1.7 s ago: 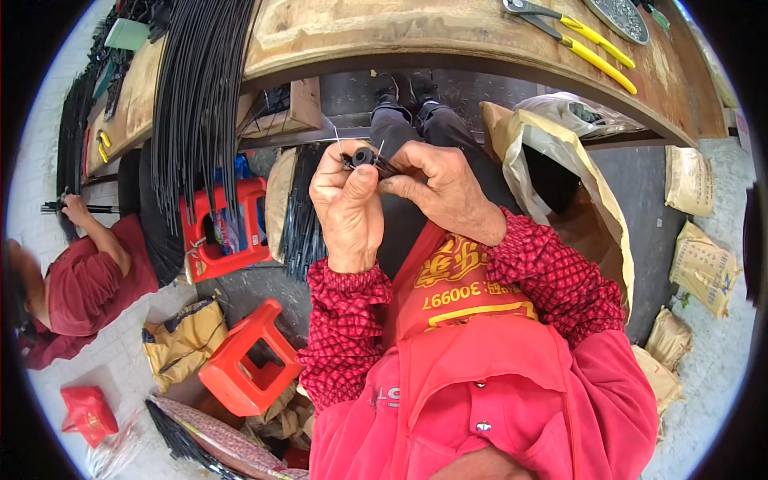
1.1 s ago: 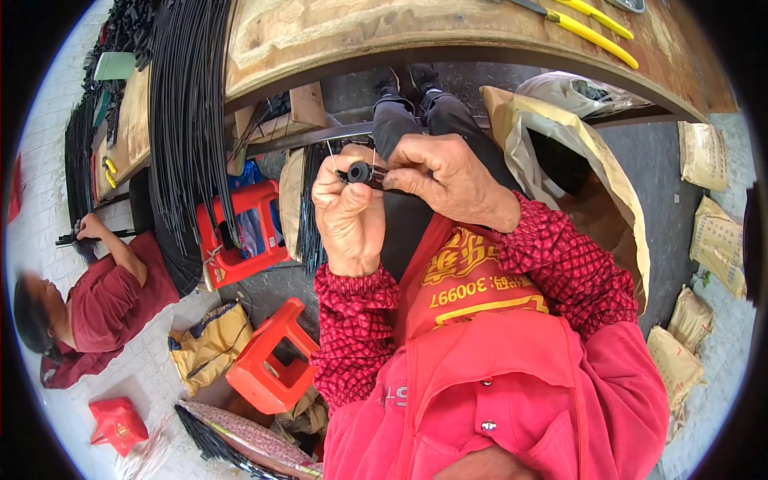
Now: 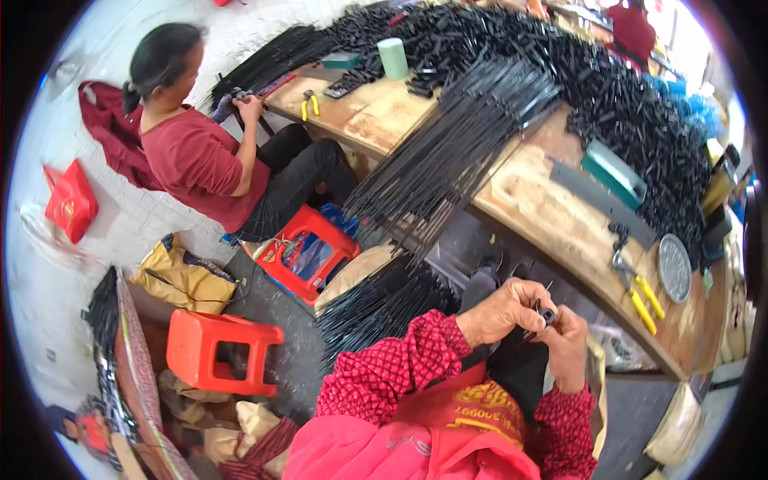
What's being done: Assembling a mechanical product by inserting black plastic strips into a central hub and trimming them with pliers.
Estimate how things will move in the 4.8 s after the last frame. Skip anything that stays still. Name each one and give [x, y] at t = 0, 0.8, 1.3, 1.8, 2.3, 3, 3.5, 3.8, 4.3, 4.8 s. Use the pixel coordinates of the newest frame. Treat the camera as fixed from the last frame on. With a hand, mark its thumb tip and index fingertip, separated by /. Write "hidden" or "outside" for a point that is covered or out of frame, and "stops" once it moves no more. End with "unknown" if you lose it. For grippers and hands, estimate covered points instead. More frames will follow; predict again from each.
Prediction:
black hub and rib assembly with wire: [547, 316] [566, 344] [569, 340] [564, 336] [540, 334] [545, 336] [533, 326] [505, 335] [499, 355] [520, 335]
left hand: [541, 327]/[547, 311] [550, 355]/[547, 348] [557, 354]/[551, 337] [554, 350]/[542, 335] [525, 339]/[526, 339] [534, 330]/[530, 325] [533, 334]/[536, 316] [505, 333]/[514, 331] [503, 365]/[509, 357] [524, 339]/[528, 338]
right hand: [536, 328]/[542, 325] [560, 349]/[577, 336] [568, 347]/[575, 332] [566, 339]/[569, 323] [540, 337]/[543, 320] [548, 343]/[556, 322] [516, 337]/[554, 312] [504, 359]/[527, 332] [503, 377]/[514, 364] [533, 347]/[539, 348]

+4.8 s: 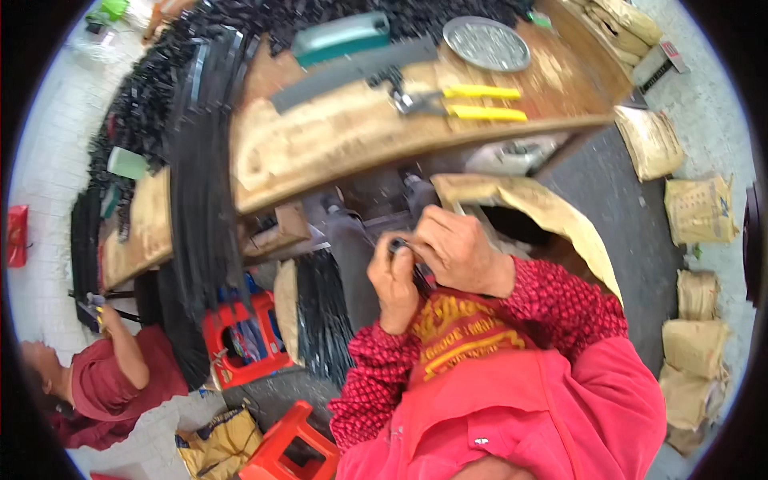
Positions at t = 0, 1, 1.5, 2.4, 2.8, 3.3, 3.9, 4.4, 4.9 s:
black hub and rib assembly with wire: [396, 246] [411, 251] [365, 260] [391, 255] [406, 249] [396, 259] [397, 251] [406, 249] [393, 259]
yellow-handled pliers: [462, 103] [499, 104] [467, 281] [462, 297] [477, 249] [466, 297] [471, 281] [474, 257] [459, 294]
left hand: [403, 245]/[410, 238] [422, 247]/[428, 246] [362, 270]/[393, 253] [393, 267]/[421, 256] [428, 250]/[432, 242] [392, 270]/[428, 256] [406, 258]/[423, 251] [411, 256]/[430, 240] [395, 268]/[423, 253]
right hand: [417, 244]/[422, 240] [529, 125]/[527, 109] [487, 302]/[466, 307] [486, 300]/[467, 321] [493, 274]/[493, 226] [506, 331]/[497, 302] [502, 324]/[491, 276] [492, 288]/[500, 238] [499, 328]/[485, 299]

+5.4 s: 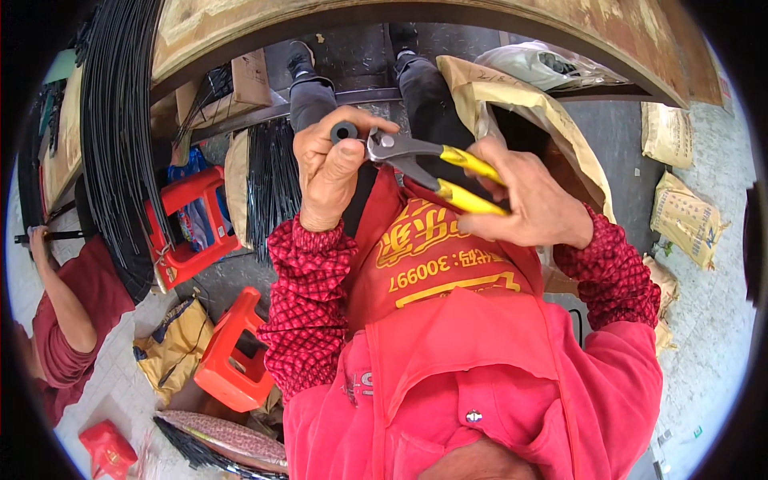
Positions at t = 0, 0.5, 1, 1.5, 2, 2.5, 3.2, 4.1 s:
black hub and rib assembly with wire: [343, 132] [339, 134] [342, 135] [335, 134] [346, 136] [356, 133] [354, 118] [361, 142]
yellow-handled pliers: [437, 169] [420, 190] [417, 193] [433, 165] hidden hidden hidden [401, 23]
left hand: [353, 144]/[389, 128] [317, 151]/[377, 143] [327, 149]/[380, 141] [306, 138]/[375, 119] [315, 137]/[373, 114] [336, 133]/[382, 118] [329, 114]/[381, 103] [361, 153]/[364, 76]
right hand: [465, 230]/[479, 172] [451, 234]/[454, 221] [455, 211]/[448, 234] [457, 199]/[440, 196] outside unknown

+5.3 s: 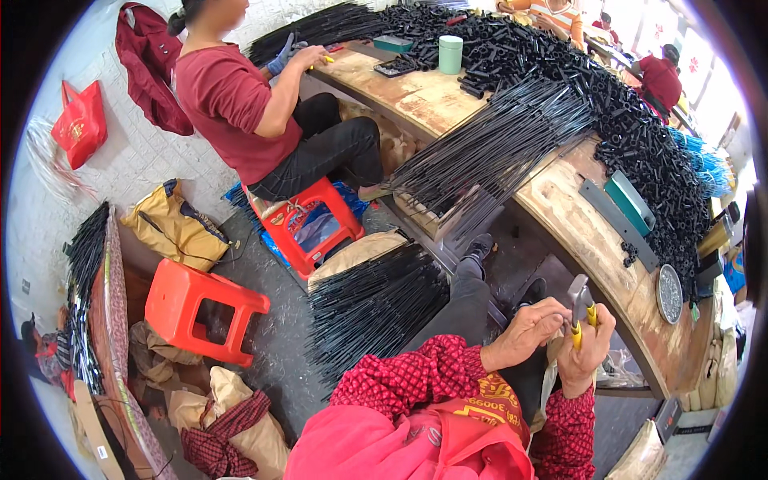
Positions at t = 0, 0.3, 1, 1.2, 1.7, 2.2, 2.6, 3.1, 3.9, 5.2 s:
black hub and rib assembly with wire: [560, 322] [546, 298] [542, 323] [545, 319] [542, 313] [535, 315] [527, 302] [532, 305] [539, 306] [545, 346]
yellow-handled pliers: [583, 312] [590, 314] [584, 309] [583, 307] [580, 305] [571, 306] [554, 338] [547, 347] [545, 349] [624, 317]
left hand: [559, 316]/[569, 321] [541, 313]/[545, 334] [541, 318]/[547, 330] [544, 314]/[549, 328] [542, 311]/[544, 325] [538, 308]/[537, 324] [524, 287]/[540, 303] [536, 298]/[540, 317] [545, 298]/[544, 318] [565, 357]/[571, 325]
right hand: [571, 321]/[578, 314] [562, 325]/[565, 317] [553, 331]/[559, 328] [553, 328]/[559, 325] [550, 321]/[557, 316] [539, 324]/[549, 320] [545, 361]/[554, 353] [552, 373]/[557, 344] [544, 375]/[552, 357] [622, 342]/[630, 319]

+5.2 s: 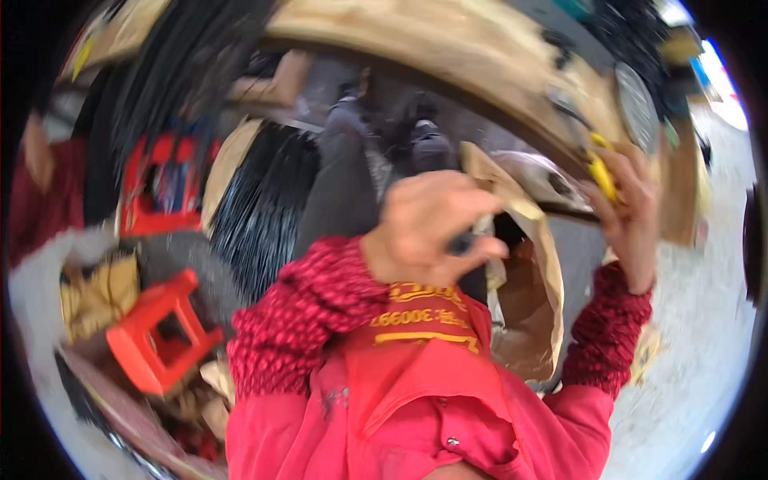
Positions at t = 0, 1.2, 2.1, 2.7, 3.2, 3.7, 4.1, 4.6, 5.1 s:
yellow-handled pliers: [588, 146] [617, 143] stops
left hand: [505, 252]/[500, 196] [356, 133]/[334, 115] [257, 22]/outside unknown
right hand: [593, 188]/[601, 154] [392, 254]/[385, 240] outside outside outside outside outside outside unknown

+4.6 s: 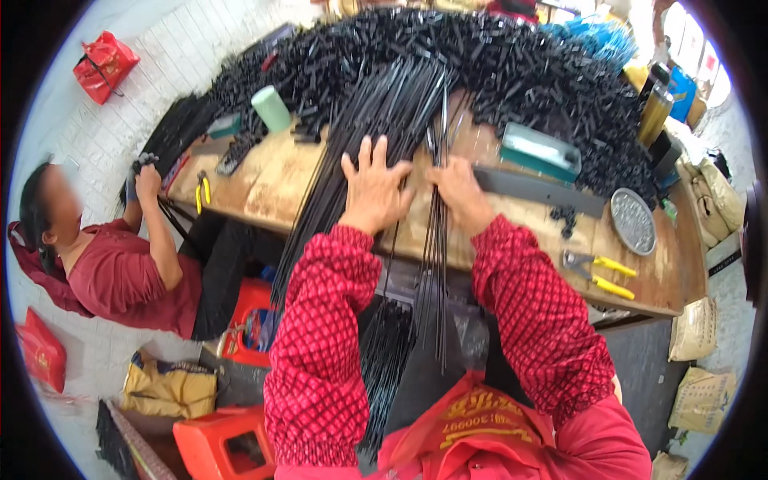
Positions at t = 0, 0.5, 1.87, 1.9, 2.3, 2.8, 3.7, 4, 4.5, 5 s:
bunch of thin black ribs: [438, 216] [549, 125] [589, 251] [595, 273] [527, 357] [521, 335] [528, 315] [527, 307] [536, 305] [555, 277]
left hand: [407, 184]/[409, 166] [394, 175]/[382, 137] [388, 184]/[374, 145] [388, 183]/[375, 146] [396, 280]/[400, 268] [520, 342]/[523, 350] [529, 296]/[540, 298] [531, 289]/[542, 298] [486, 291]/[485, 269] [524, 302]/[528, 291]
right hand: [431, 188]/[431, 182] [504, 91]/[498, 101] [606, 325]/[581, 333] [611, 351]/[584, 357] [533, 376]/[522, 384] [527, 348]/[518, 356] [542, 342]/[526, 329] [534, 319]/[515, 321] [539, 326]/[520, 330] [574, 316]/[550, 318]

